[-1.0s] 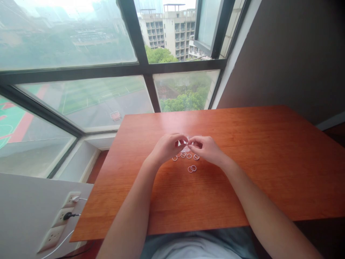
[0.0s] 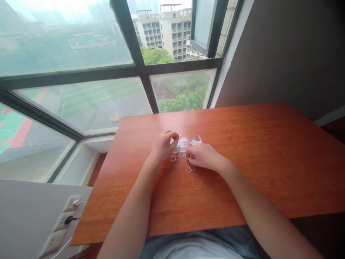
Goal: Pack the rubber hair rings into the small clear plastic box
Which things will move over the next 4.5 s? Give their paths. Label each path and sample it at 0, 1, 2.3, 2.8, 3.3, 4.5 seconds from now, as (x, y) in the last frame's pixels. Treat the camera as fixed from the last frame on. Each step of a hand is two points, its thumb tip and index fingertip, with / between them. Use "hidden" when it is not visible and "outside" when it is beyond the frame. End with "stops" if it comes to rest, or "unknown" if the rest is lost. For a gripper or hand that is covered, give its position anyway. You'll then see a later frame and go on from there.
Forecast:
pale rubber hair ring: (187, 157) (187, 142) hidden hidden hidden hidden
pale rubber hair ring: (183, 154) (183, 154) (183, 152) (186, 142) hidden hidden
pale rubber hair ring: (182, 156) (182, 156) (182, 156) (182, 156) (182, 156) (185, 144)
left hand: (177, 140)/(179, 140) (184, 143)/(188, 144) (175, 140)/(178, 140) (181, 146)/(186, 144) (180, 138)/(181, 138) (177, 141)/(180, 139)
right hand: (191, 157)/(190, 159) (190, 146)/(188, 146) (186, 155)/(185, 157) (189, 146)/(188, 146) (191, 144)/(188, 144) (189, 149)/(187, 149)

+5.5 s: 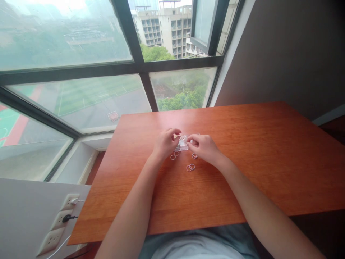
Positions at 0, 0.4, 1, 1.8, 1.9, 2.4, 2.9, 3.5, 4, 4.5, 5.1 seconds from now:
pale rubber hair ring: (173, 157) (173, 157) (175, 159) (185, 139) (185, 138) hidden hidden hidden hidden hidden hidden
pale rubber hair ring: (192, 167) (192, 167) (192, 167) (192, 167) (192, 167) (192, 167) (190, 165) (189, 142) (188, 141) (186, 141) hidden
left hand: (178, 138)/(181, 135) (167, 133)/(169, 132) (169, 135)/(171, 134) (182, 140)/(184, 140) (180, 138)/(182, 138) (176, 137)/(179, 134) (170, 135)/(171, 134) (171, 138)/(172, 138) (175, 152)/(175, 156) (171, 152)/(170, 157) (175, 154)/(178, 158)
right hand: (189, 144)/(187, 144) (180, 157)/(177, 157) (179, 160)/(180, 161) (189, 142)/(188, 142) (190, 141)/(189, 142) (190, 149)/(188, 151) (194, 164)/(193, 166) (191, 144)/(189, 144) stops

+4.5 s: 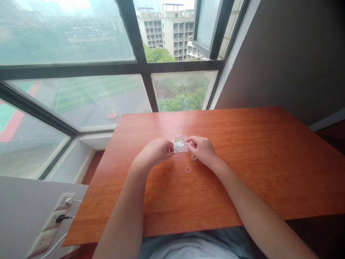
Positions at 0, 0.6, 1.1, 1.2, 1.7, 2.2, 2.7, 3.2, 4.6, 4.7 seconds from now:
pink rubber hair ring: (176, 155) hidden hidden hidden (182, 144) hidden hidden hidden hidden hidden
pale rubber hair ring: (188, 170) (188, 170) (188, 170) (188, 170) (188, 170) (187, 169) (188, 143) hidden hidden hidden
pale rubber hair ring: (194, 157) (194, 157) (194, 157) (194, 157) (194, 157) (194, 157) (194, 157) (194, 157) (188, 153) (188, 153)
left hand: (171, 152)/(170, 158) (175, 155)/(178, 159) (178, 156)/(180, 160) (179, 155)/(180, 159) (181, 145)/(182, 146) (176, 136)/(175, 137) (172, 138)/(173, 139) (171, 139)/(172, 140) (181, 144)/(181, 147) (181, 144)/(181, 147)
right hand: (189, 144)/(187, 144) (191, 145)/(189, 144) (191, 144)/(189, 144) (191, 144)/(189, 145) (193, 160)/(190, 162) (190, 167)/(188, 170) (191, 147)/(189, 147) (192, 149)/(191, 151) (191, 154)/(190, 155) (191, 154)/(191, 156)

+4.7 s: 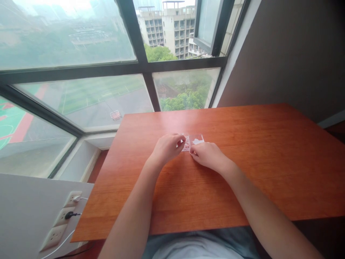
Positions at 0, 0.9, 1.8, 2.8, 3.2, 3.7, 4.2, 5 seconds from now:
clear plastic lid with white print: (198, 140) (198, 140) (198, 140) (198, 140) (198, 142) (197, 142) (197, 138) (189, 141)
pale rubber hair ring: (191, 152) (189, 138) hidden hidden hidden hidden hidden hidden
pale rubber hair ring: (197, 156) (197, 156) hidden (181, 140) hidden hidden hidden hidden
left hand: (183, 143)/(184, 146) (179, 140)/(179, 142) (197, 158)/(196, 161) (180, 140)/(181, 140) (181, 146)/(176, 130) (181, 152)/(179, 136) (182, 150)/(178, 136) (184, 151)/(182, 136)
right hand: (193, 153)/(193, 155) (191, 139)/(191, 139) (199, 138)/(198, 137) (202, 136)/(201, 136) (204, 136)/(204, 137) (201, 138)/(202, 139) (197, 139)/(198, 128) (189, 149)/(185, 137)

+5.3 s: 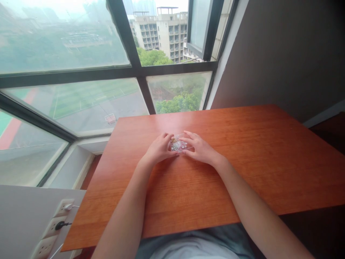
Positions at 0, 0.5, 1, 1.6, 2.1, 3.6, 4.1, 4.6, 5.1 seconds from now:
small clear plastic box: (177, 145) (181, 147) (181, 146) (182, 147) (181, 146) (182, 147) (183, 143) (182, 143) (192, 137)
clear plastic lid with white print: (181, 144) (182, 145) (182, 144) (182, 144) (182, 144) (182, 145) (183, 141) (182, 141) (192, 135)
left hand: (180, 154)/(177, 138) (182, 157)/(180, 139) (182, 157)/(181, 137) (183, 156)/(182, 136) (183, 157)/(181, 136) (181, 157)/(180, 141) (182, 153)/(180, 136) (177, 143)/(177, 138) (178, 144)/(177, 141)
right hand: (185, 152)/(179, 140) (185, 154)/(180, 140) (183, 154)/(177, 143) (183, 154)/(177, 145) (183, 154)/(178, 145) (186, 154)/(185, 142) (187, 149)/(186, 136) (180, 149)/(185, 143) (191, 140)/(198, 139)

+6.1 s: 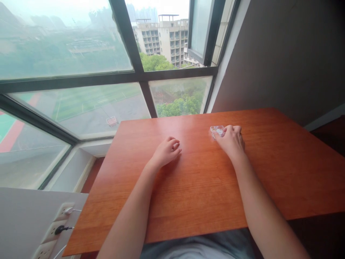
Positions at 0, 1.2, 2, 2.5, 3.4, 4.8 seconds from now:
left hand: (181, 149)/(180, 147) (186, 155)/(193, 150) stops
right hand: (215, 132)/(224, 131) (183, 152)/(184, 158) stops

